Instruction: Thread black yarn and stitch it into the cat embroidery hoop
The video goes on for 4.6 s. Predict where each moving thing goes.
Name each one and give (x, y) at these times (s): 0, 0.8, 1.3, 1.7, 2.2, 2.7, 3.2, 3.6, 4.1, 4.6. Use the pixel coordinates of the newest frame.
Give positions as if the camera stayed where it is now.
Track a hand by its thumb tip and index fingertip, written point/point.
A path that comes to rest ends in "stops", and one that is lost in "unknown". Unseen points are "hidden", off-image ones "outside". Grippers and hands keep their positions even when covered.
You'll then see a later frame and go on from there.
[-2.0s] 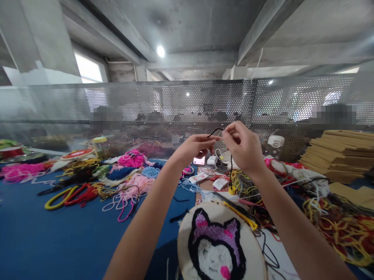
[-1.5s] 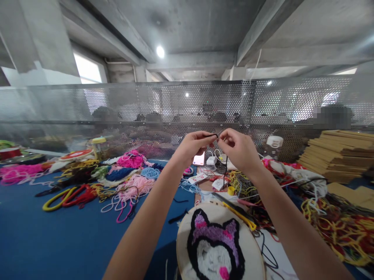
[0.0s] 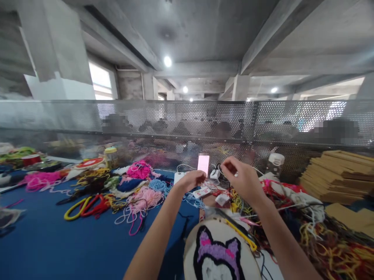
black yarn strand: (220, 166) (233, 256) (228, 252) (224, 248) (227, 231) (225, 238) (232, 239) (229, 242) (239, 229) (226, 241)
left hand: (204, 171)/(204, 174) (220, 257)/(224, 255) (220, 263)/(228, 253) (221, 251)/(226, 250) (226, 230)/(227, 250) (226, 235)/(234, 238) (224, 228)/(232, 237) (226, 230)/(232, 239) (229, 242)/(234, 238) (225, 232)/(230, 239)
right hand: (224, 166)/(225, 170) (234, 255)/(236, 263) (231, 250)/(233, 256) (225, 252)/(231, 262) (228, 234)/(233, 244) (227, 246)/(231, 256) (231, 257)/(237, 264) (231, 250)/(236, 259) (240, 233)/(240, 240) (227, 246)/(231, 256)

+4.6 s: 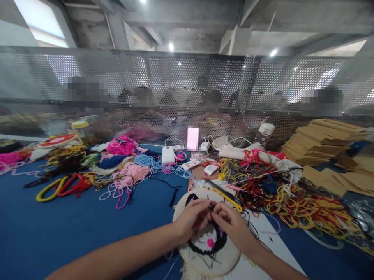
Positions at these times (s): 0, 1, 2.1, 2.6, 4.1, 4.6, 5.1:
black yarn strand: (212, 208) (218, 204) (217, 204) (215, 207) (220, 209) (227, 214) (227, 215)
thin wire needle threader: (172, 267) (172, 266) (178, 256) (164, 263) hidden (157, 272) (158, 275)
left hand: (211, 201)/(215, 206) (212, 203)/(213, 208) (214, 207)/(215, 213) (215, 209)/(213, 216) (220, 217)/(215, 223) (219, 214)/(215, 220) (219, 214)/(214, 219)
right hand: (212, 213)/(216, 220) (223, 207)/(221, 207) (216, 210)/(216, 214) (218, 208)/(217, 212) (221, 209)/(222, 215) (227, 214)/(228, 219) (227, 217)/(229, 222)

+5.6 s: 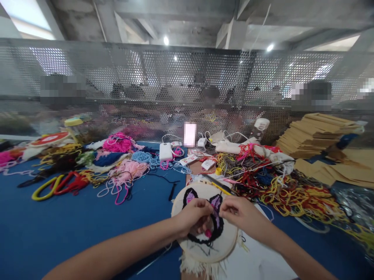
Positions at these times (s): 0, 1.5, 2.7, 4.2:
black yarn strand: (221, 208) (219, 204) (215, 203) (213, 199)
thin wire needle threader: (153, 262) (151, 263) (207, 218) (208, 201)
left hand: (217, 209)/(213, 213) (217, 210)/(213, 214) (218, 209)/(218, 207) (210, 198)/(214, 196)
right hand: (222, 210)/(224, 215) (221, 202)/(222, 209) (215, 209)/(215, 215) (217, 201)/(220, 207)

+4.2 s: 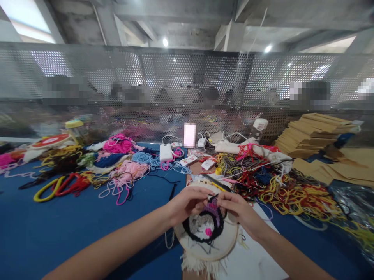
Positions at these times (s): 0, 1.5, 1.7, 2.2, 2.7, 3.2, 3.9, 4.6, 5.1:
black yarn strand: (213, 198) (215, 197) (216, 200) (214, 202) (213, 213) (213, 207) (212, 215) (212, 224) (212, 222)
thin wire needle threader: (209, 200) (210, 202) hidden hidden hidden (157, 211) (148, 209) (141, 208) (160, 210)
left hand: (210, 196)/(214, 195) (216, 203)/(211, 206) (216, 205)/(211, 211) (212, 197)/(206, 206) (212, 205)/(206, 212) (214, 212)/(209, 217) (208, 199)/(205, 206) (204, 217)/(203, 224) (220, 243)/(214, 247)
right hand: (217, 200)/(220, 206) (220, 196)/(223, 201) (219, 197)/(222, 203) (214, 211)/(218, 215) (211, 217)/(216, 222) (215, 211)/(216, 214) (211, 216)/(214, 220) (211, 226)/(215, 230) (212, 228)/(213, 230)

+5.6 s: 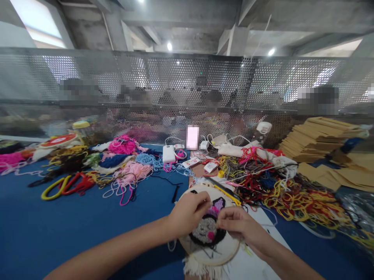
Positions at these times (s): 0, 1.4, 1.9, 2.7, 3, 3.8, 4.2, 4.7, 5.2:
black yarn strand: (216, 223) (213, 232) (217, 230) (225, 225) (215, 194) (187, 129) (176, 139) (189, 145) (209, 136)
thin wire needle threader: hidden (146, 206) (153, 217) hidden hidden hidden hidden hidden hidden
left hand: (211, 204)/(209, 212) (204, 226)/(205, 234) (211, 214)/(212, 217) (228, 228)/(224, 230) (215, 187)/(210, 192) (166, 111)/(169, 111) (148, 112)/(149, 111) (187, 117)/(189, 116) (199, 119)/(200, 119)
right hand: (216, 223)/(219, 228) (214, 233)/(217, 237) (211, 228)/(216, 234) (213, 229)/(215, 231) (216, 203)/(219, 209) (205, 147)/(206, 150) (208, 153)/(209, 156) (203, 146)/(201, 147) (211, 140)/(212, 147)

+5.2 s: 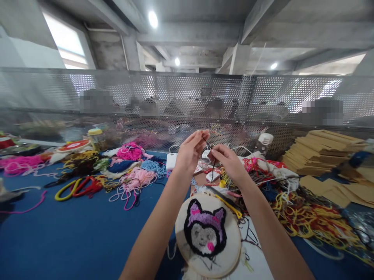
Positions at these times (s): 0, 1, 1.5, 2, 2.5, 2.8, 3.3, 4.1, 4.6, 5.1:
black yarn strand: (209, 147) (194, 149) (199, 146) (202, 136) (263, 121) (290, 118) (309, 116) (277, 118) (222, 155) (219, 154)
pink punch needle pen: hidden hidden hidden hidden hidden hidden hidden (215, 157) (184, 141) (184, 140)
left hand: (201, 132)/(202, 131) (183, 131)/(185, 130) (184, 131)/(189, 129) (183, 132)/(188, 131) (192, 176)/(195, 174) (195, 174)/(199, 175) (232, 194)/(238, 194) (215, 160)/(213, 162) (187, 141)/(191, 144) (188, 140)/(192, 143)
right hand: (212, 151)/(212, 157) (201, 162)/(199, 164) (209, 157)/(206, 160) (217, 152)/(214, 154) (264, 141)/(262, 140) (286, 140)/(286, 138) (300, 141)/(299, 139) (276, 142)/(275, 140) (237, 165)/(237, 168) (234, 164)/(234, 168)

